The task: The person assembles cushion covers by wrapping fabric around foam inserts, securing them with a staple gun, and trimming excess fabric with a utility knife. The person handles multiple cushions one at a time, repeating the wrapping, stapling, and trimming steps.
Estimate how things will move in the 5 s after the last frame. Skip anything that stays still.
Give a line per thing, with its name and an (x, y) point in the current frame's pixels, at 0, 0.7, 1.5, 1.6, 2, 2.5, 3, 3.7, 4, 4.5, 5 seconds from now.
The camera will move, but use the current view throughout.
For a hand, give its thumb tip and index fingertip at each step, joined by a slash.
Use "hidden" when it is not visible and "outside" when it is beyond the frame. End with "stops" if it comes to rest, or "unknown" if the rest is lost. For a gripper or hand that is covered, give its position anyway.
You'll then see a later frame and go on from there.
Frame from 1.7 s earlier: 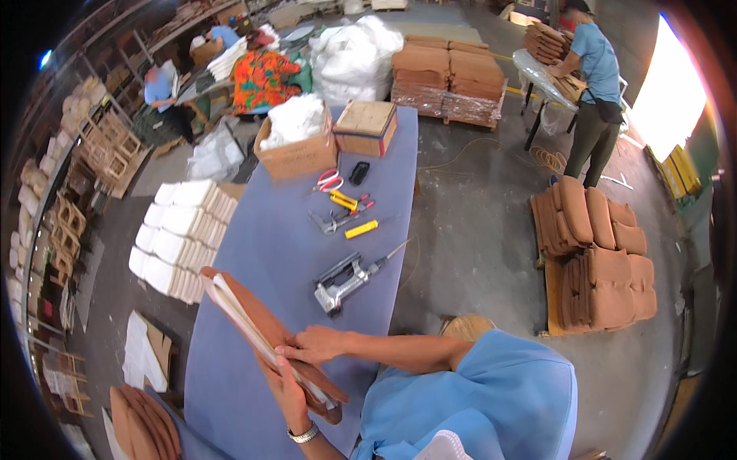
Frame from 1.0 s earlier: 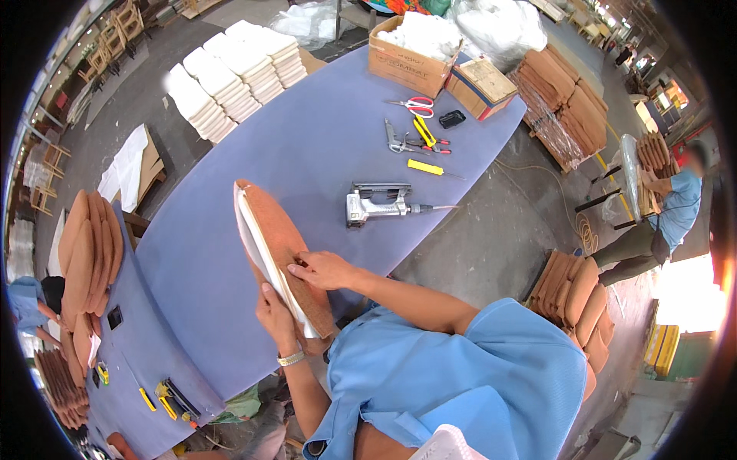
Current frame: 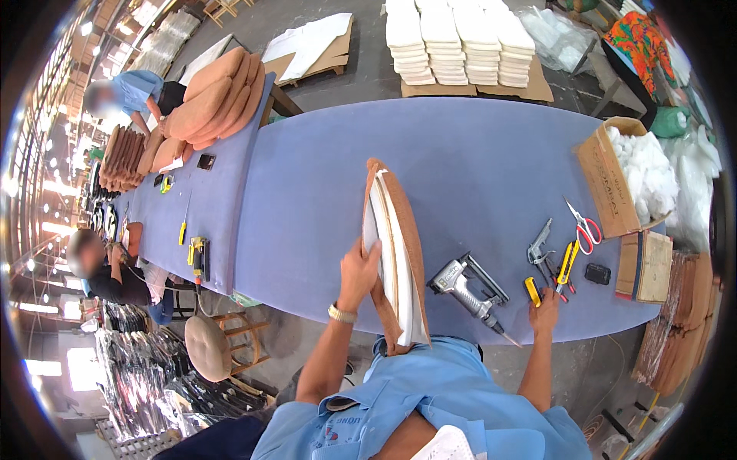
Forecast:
brown fabric-covered foam cushion: (395, 255) (395, 256) (407, 247) (407, 243) (403, 235) (402, 228) (401, 225) (401, 226) (401, 229) stops
yellow utility knife: (567, 264) (567, 264) (567, 219) (550, 194) (430, 145) (421, 174) (415, 187) (410, 186) (409, 186) (410, 188) (414, 203)
yellow-handled screwdriver: (534, 296) (490, 232) (485, 257) stops
left hand: (376, 244)/(371, 237) (370, 166)/(365, 167) (390, 179)/(376, 155) (392, 179)/(378, 155) (392, 168)/(385, 164) (390, 174)/(385, 173) stops
right hand: (533, 304)/(543, 293) (481, 247)/(490, 236) (552, 217)/(562, 218) (538, 186)/(547, 188) (438, 146)/(433, 140) (412, 164)/(416, 155) (401, 182)/(407, 167) (397, 181)/(399, 166) (398, 182)/(398, 169) (398, 183)/(400, 171) (400, 197)/(400, 184)

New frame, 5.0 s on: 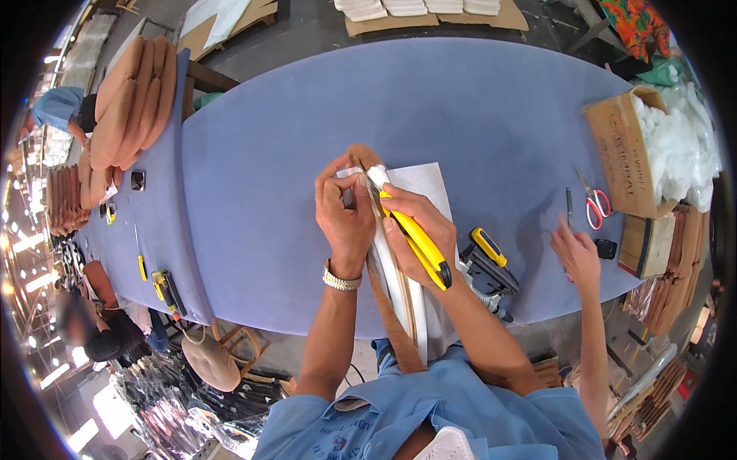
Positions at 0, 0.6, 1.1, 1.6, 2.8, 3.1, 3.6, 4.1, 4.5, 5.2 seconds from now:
brown fabric-covered foam cushion: (394, 262) (389, 257) (389, 256) (391, 245) stops
yellow utility knife: (416, 237) (414, 242) (414, 240) (421, 238) (415, 212) stops
left hand: (363, 177)/(356, 182) (362, 179)/(356, 175) (365, 196)/(357, 194) (358, 198)/(355, 183) (359, 179)/(355, 168) (355, 187)/(352, 174) stops
right hand: (390, 221)/(387, 203) (389, 222)/(387, 202) (389, 221)/(388, 200) (398, 222)/(395, 203) (389, 196)/(389, 171) (384, 196)/(385, 174) (387, 192)/(384, 170) (386, 192)/(386, 172) (389, 195)/(387, 174) (391, 198)/(389, 177)

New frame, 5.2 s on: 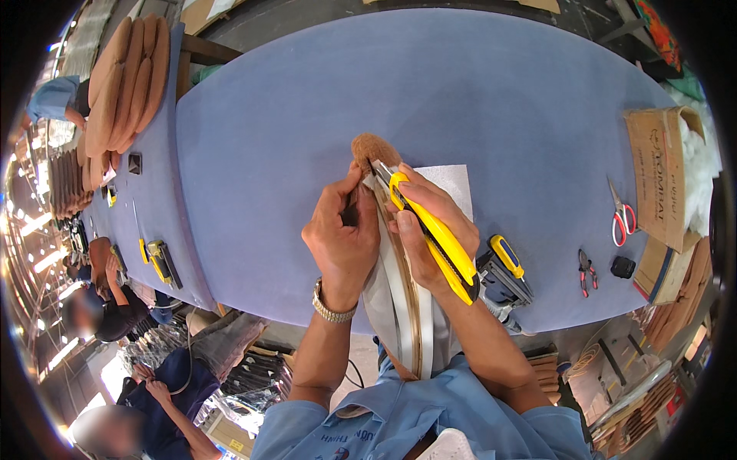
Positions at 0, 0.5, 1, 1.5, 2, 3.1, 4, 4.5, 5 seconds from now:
yellow utility knife: (433, 233) (431, 228) (427, 237) (428, 244) (416, 244) (430, 230) (420, 78) (416, 76) (431, 74)
left hand: (362, 188)/(354, 177) (360, 185)/(353, 170) (352, 184)/(352, 171) (354, 182)/(357, 161) (351, 179)/(342, 170) (357, 171)/(349, 156) (369, 172)/(358, 168) (369, 172)/(360, 164) (375, 170)/(363, 161)
right hand: (403, 211)/(403, 185) (397, 207)/(396, 181) (398, 216)/(397, 193) (398, 225)/(400, 200) (389, 223)/(389, 199) (396, 214)/(407, 178) (375, 84)/(384, 106) (373, 78)/(383, 105) (382, 81)/(393, 97)

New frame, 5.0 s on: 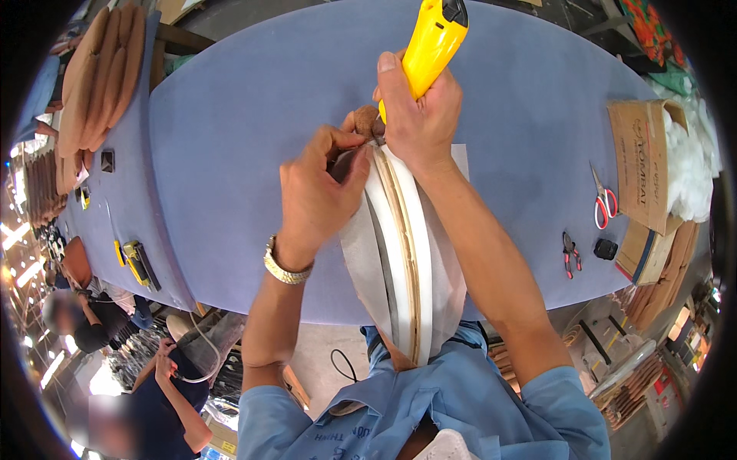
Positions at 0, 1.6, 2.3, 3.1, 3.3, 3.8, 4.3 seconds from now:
brown fabric-covered foam cushion: (405, 242) (407, 256) (373, 261) (385, 281) (401, 286) (366, 390) (352, 356)
yellow utility knife: (426, 55) (510, 86) (521, 193) stops
left hand: (365, 152)/(352, 143) (363, 138)/(355, 141) (322, 257)/(337, 239) (406, 346)/(360, 326) (406, 341)/(370, 324) (355, 400)/(337, 391) (289, 389)/(281, 376)
right hand: (377, 59)/(387, 77) (473, 79)/(469, 96) outside outside outside (374, 390)/(347, 389) (412, 291)/(406, 270)

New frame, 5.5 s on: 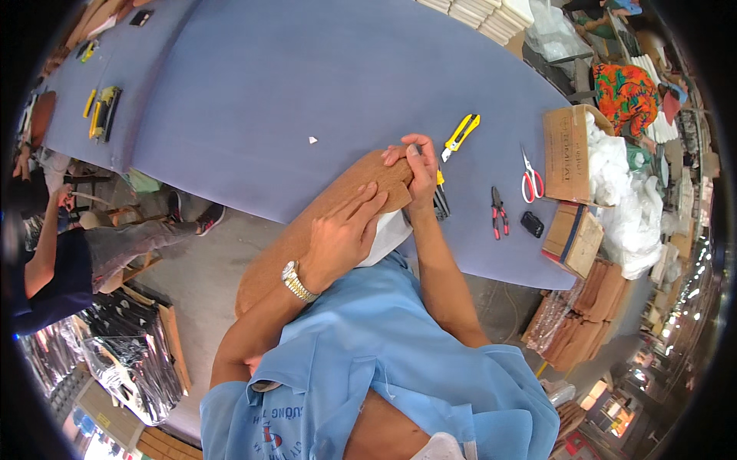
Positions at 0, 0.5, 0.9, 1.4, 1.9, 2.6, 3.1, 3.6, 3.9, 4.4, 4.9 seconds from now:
brown fabric-covered foam cushion: (322, 230) (341, 236) (328, 217) (336, 206) (353, 217) (355, 231) (358, 228) (358, 233) (360, 232) (336, 240) (335, 234)
left hand: (377, 212)/(380, 191) (365, 172)/(365, 160) (391, 185)/(399, 162) (391, 196)/(404, 179) (372, 150)/(368, 138) (398, 161)/(398, 147) (397, 159)/(398, 147) (407, 159)/(408, 147) (400, 161)/(402, 146) (411, 168)/(409, 156) (411, 168)/(413, 160)
right hand: (408, 145)/(401, 139) (396, 125)/(388, 120) (415, 127)/(410, 123) (418, 132)/(412, 127) (385, 148)/(384, 142) (410, 147)/(412, 144) (424, 144)/(423, 145) (417, 154)/(421, 149) (417, 155)/(422, 151) (425, 164)/(425, 156) (426, 167)/(427, 162)

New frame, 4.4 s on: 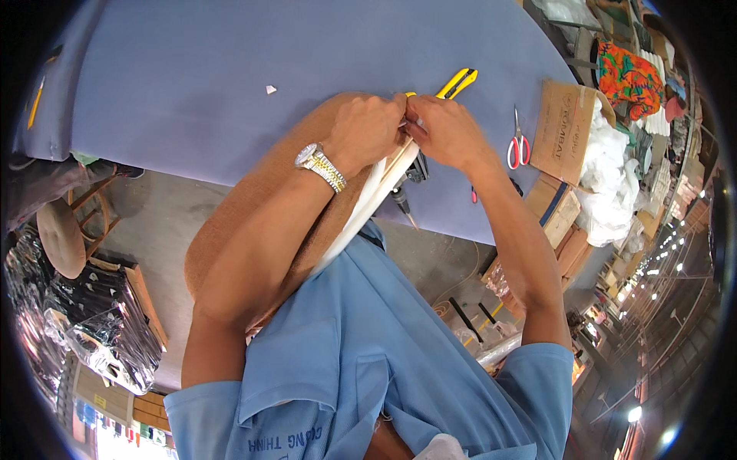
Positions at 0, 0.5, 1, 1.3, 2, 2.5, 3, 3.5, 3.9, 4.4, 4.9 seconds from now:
brown fabric-covered foam cushion: (302, 213) (301, 207) (293, 192) (288, 184) (265, 130) (260, 132) (257, 131) (259, 127) (257, 133) (261, 129) (267, 129)
thin strip of white lining: hidden hidden hidden hidden hidden hidden hidden (338, 67) (338, 67) (376, 88) (427, 106)
left hand: (392, 129)/(391, 113) (392, 129)/(395, 118) (392, 134)/(395, 124) (390, 129)/(394, 121) (329, 82)/(330, 72) (331, 77)/(336, 60) (335, 71)/(342, 52) (329, 75)/(342, 57) (329, 73)/(338, 57) (335, 86)/(347, 62) (199, 224)/(187, 214)
right hand: (410, 126)/(411, 116) (410, 128)/(412, 122) (405, 136)/(411, 133) (400, 134)/(406, 131) (347, 79)/(347, 68) (342, 76)/(345, 63) (341, 71)/(347, 60) (346, 75)/(347, 64) (344, 76)/(348, 67) (408, 101)/(407, 102) (416, 109)/(421, 101)

